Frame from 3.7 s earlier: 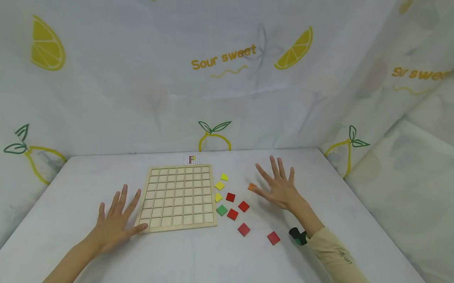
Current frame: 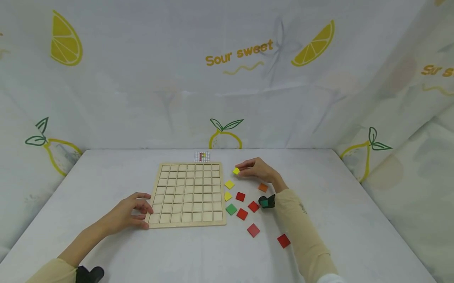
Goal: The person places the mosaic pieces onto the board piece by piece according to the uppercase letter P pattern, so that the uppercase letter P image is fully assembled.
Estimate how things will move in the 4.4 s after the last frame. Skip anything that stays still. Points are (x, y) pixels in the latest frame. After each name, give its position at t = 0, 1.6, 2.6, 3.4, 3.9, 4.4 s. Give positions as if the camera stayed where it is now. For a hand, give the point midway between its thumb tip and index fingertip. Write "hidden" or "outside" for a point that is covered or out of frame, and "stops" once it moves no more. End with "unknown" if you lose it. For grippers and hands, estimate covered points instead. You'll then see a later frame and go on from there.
yellow mosaic tile: (236, 171) (200, 172) stops
right hand: (242, 171) (206, 172) (205, 174) (208, 170) (235, 161) (261, 166)

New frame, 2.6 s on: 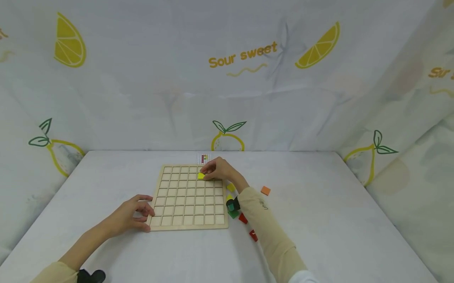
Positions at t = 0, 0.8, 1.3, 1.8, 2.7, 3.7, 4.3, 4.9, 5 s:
orange square tile: (265, 190) (265, 190) (265, 190) (265, 190) (265, 190) (263, 189) (266, 186) (262, 177) (261, 176)
left hand: (157, 215) (157, 221) (157, 224) (157, 219) (157, 221) stops
right hand: (207, 176) (210, 172) (238, 163) (264, 168) (271, 181) (270, 190) (274, 186) (270, 178) (268, 177)

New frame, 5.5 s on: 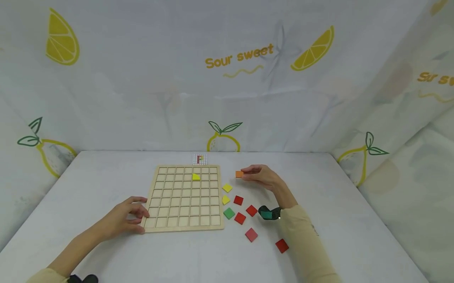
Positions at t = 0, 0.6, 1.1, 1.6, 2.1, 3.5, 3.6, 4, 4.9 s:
orange square tile: (239, 174) (215, 174) (197, 174) (193, 175) (190, 176) stops
right hand: (247, 175) (223, 174) (205, 173) (199, 174) (197, 175) (224, 165) (230, 165) (252, 175) (290, 232)

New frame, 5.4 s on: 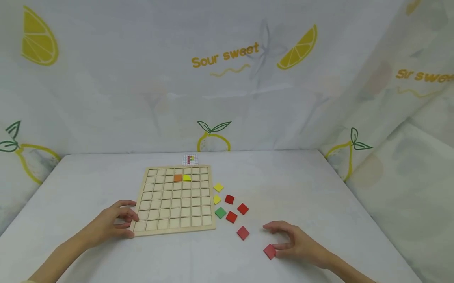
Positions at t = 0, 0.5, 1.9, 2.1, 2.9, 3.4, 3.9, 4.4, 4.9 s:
red square tile: (270, 252) (267, 253) (261, 226) (262, 217) (237, 189) (223, 180) (206, 171) (186, 173) (171, 175)
right hand: (273, 240) (272, 251) (268, 226) (268, 217) (244, 189) (229, 180) (212, 172) (194, 173) (178, 175)

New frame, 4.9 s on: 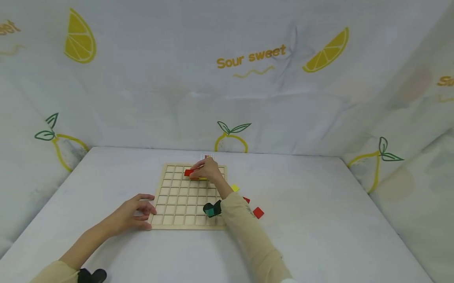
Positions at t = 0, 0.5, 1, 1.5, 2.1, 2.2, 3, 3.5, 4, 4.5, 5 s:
right hand: (195, 173) (195, 174) (193, 175) (196, 171) (241, 174) (250, 178) (265, 211) (264, 214) (262, 215) stops

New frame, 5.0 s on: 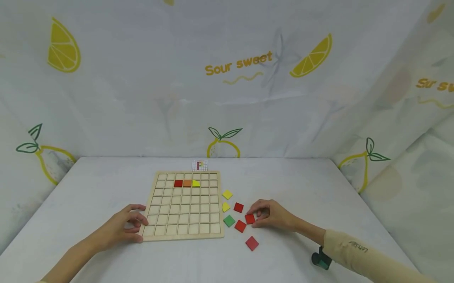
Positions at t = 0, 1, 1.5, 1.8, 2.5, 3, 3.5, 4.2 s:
red square tile: (250, 219) (260, 202) (253, 188) (245, 188) (220, 188) (204, 189) (187, 189) (179, 191)
left hand: (149, 234) (150, 234) (150, 233) (150, 235) (149, 235) (150, 233) (151, 225) (151, 230)
right hand: (254, 220) (266, 202) (261, 189) (253, 188) (227, 188) (212, 188) (195, 188) (187, 191)

